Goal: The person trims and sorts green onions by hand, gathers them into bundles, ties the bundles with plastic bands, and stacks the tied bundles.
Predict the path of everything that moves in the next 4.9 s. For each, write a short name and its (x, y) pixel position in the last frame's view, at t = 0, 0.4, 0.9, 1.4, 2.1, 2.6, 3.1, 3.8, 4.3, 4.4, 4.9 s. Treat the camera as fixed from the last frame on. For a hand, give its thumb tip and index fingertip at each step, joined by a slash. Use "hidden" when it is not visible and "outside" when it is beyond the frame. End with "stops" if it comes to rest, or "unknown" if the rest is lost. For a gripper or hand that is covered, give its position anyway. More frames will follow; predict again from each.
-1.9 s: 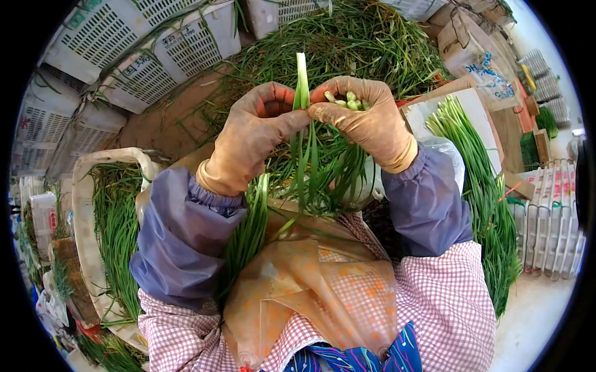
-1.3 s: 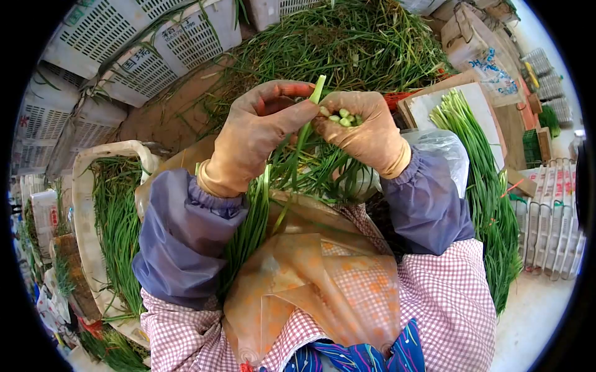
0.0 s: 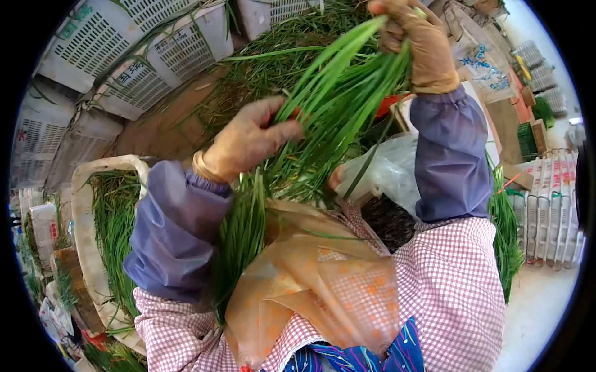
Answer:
bunch of trimmed green onions: (349, 88) (414, 112) (405, 130) (302, 129) (243, 163) (276, 142) (273, 117) (283, 133) (290, 141) (290, 145) (316, 175)
left hand: (301, 129)/(306, 118) (280, 159)/(286, 135) (377, 100)/(355, 28) (332, 106)/(333, 85) (132, 106)/(138, 76) (158, 85)/(168, 47) (263, 68)/(266, 46) (185, 82)/(194, 84) (199, 79)/(203, 83) (209, 75)/(213, 78) (260, 68)/(262, 61)
right hand: (395, 1)/(381, 7) (502, 61)/(487, 60) (517, 82)/(482, 88) (317, 16)/(300, 19) (321, 214)/(279, 185) (393, 81)/(404, 40) (272, 150)/(262, 133) (395, 95)/(380, 94) (473, 99)/(456, 90) (453, 74)/(430, 66) (310, 177)/(295, 161)

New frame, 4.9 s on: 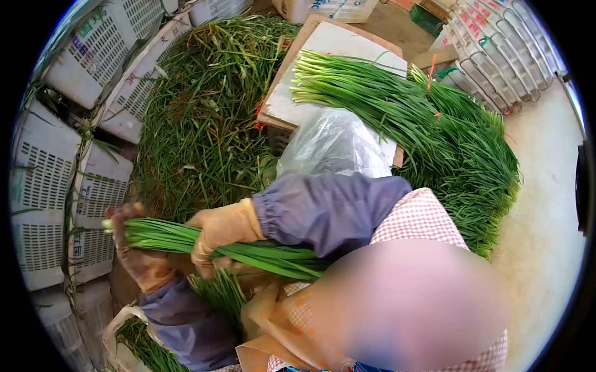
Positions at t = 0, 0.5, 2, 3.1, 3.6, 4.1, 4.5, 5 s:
bunch of trimmed green onions: (223, 246) (398, 31) (366, 75) (366, 75) hidden hidden hidden hidden
thin green onion leaf: hidden hidden hidden (385, 61) (387, 68) (338, 99) (323, 110) (267, 123)
left hand: (120, 219)/(120, 209) (121, 212)/(121, 195) (143, 194)/(143, 182) (259, 146)/(257, 140) (348, 171)/(356, 159) (341, 130)/(344, 131) (323, 135)/(325, 137) (238, 156)/(243, 160)
right hand: (203, 268)/(191, 259) (392, 41)/(386, 19) (424, 99)/(417, 101) (402, 74)/(400, 66) (407, 89)/(405, 83) (363, 155)/(353, 139) (343, 77)/(335, 57) (339, 75)/(334, 58)

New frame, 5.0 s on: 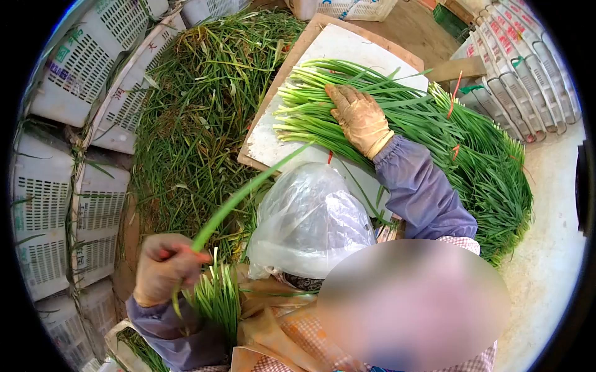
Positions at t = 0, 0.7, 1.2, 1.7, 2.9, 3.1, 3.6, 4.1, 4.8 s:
loose bunch of untrimmed green onions: (216, 298) (216, 298) (191, 367) (197, 355) (192, 357) (190, 360) (190, 355) (187, 362) (194, 344)
small bunch of sorted green onions: hidden hidden hidden hidden hidden hidden (198, 308) (171, 333) (175, 318)
left hand: (194, 251)/(201, 253) (76, 334)/(65, 312) (221, 367)/(174, 341) (208, 365)/(204, 338) (203, 367)/(196, 342) outside/(196, 349) (201, 365)/(193, 342) outside/(182, 338) (204, 358)/(194, 330)
right hand: (337, 110)/(331, 86) (218, 296)/(221, 284) (171, 331)/(163, 321) (134, 301)/(133, 301) (195, 257)/(197, 248) (206, 245)/(227, 249) (165, 263)/(173, 275) (134, 320)/(144, 320) (143, 313)/(152, 310)

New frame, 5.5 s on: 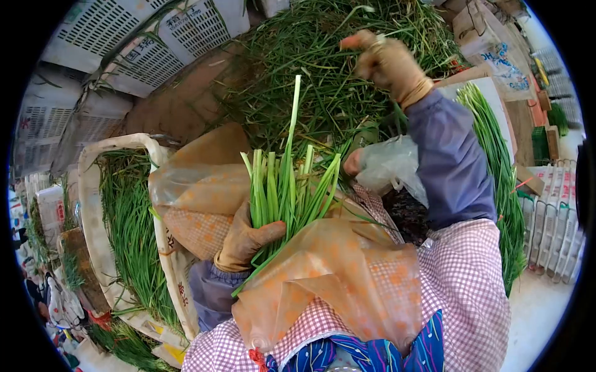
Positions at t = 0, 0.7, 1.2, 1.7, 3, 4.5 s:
loose bunch of untrimmed green onions: (282, 203) (267, 205) (249, 208) (245, 211) (245, 213) (222, 226)
small bunch of sorted green onions: (396, 107) (419, 144) (383, 95) (331, 166) (309, 180) (361, 67)
left hand: (285, 226)/(276, 186) (256, 230)/(262, 197) (237, 225)/(248, 197) (237, 225)/(248, 194) (231, 229)/(237, 195) (202, 237)/(223, 208)
right hand: (355, 46)/(345, 47) (338, 135)/(333, 140) (461, 43)/(448, 44) (310, 102)/(296, 121) (241, 145)/(241, 152) (468, 32)/(448, 24)

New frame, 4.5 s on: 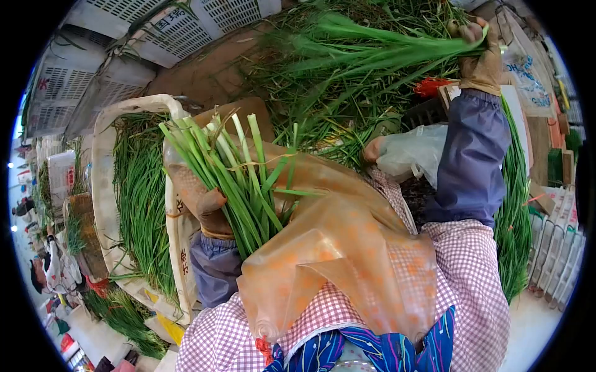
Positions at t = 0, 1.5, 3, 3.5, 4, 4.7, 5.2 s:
loose bunch of untrimmed green onions: (237, 188) (243, 175) (232, 185) (237, 195) (241, 197) (249, 187) (277, 172)
small bunch of sorted green onions: (391, 51) (362, 116) (335, 168) (330, 175) (337, 173) (354, 147) (344, 154)
left hand: (215, 197)/(240, 171) (237, 189)/(259, 145) (212, 193)/(235, 146) (218, 215)/(243, 161) (224, 213)/(249, 157) (236, 212)/(259, 160) (268, 196)/(288, 148)
right hand: (494, 31)/(475, 21) (316, 71)/(316, 73) (293, 154)/(294, 153) (291, 155)/(290, 154) (298, 141)/(296, 140) (344, 88)/(341, 101) (302, 106)/(299, 110)

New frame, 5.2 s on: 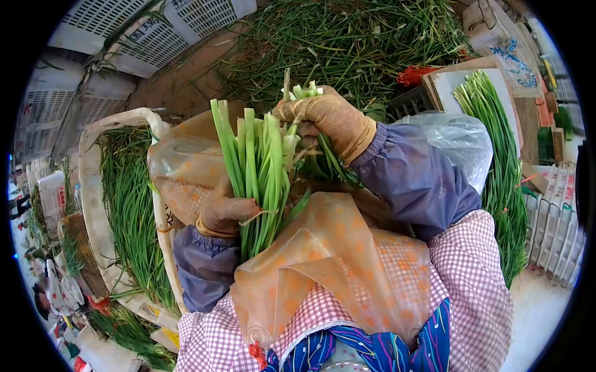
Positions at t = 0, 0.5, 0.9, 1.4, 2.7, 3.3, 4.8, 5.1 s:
loose bunch of untrimmed green onions: (259, 181) (231, 183) (228, 185) (230, 184) (225, 181) (224, 170) (231, 181) (228, 177)
small bunch of sorted green onions: (326, 156) (345, 97) (344, 137) (335, 142) (353, 92) (326, 145) (350, 105) (340, 153)
left hand: (251, 208)/(268, 155) (233, 214)/(260, 169) (228, 211)/(253, 164) (226, 207)/(251, 161) (202, 197)/(217, 150) (200, 172)/(230, 146) (232, 193)/(239, 161) (224, 193)/(243, 163)
right hand: (279, 110)/(276, 115) (386, 20)/(377, 24) (301, 85)/(294, 93) (292, 83)/(288, 95) (391, 16)/(383, 15) (263, 110)/(259, 108) (344, 12)/(339, 8) (288, 124)/(276, 122)

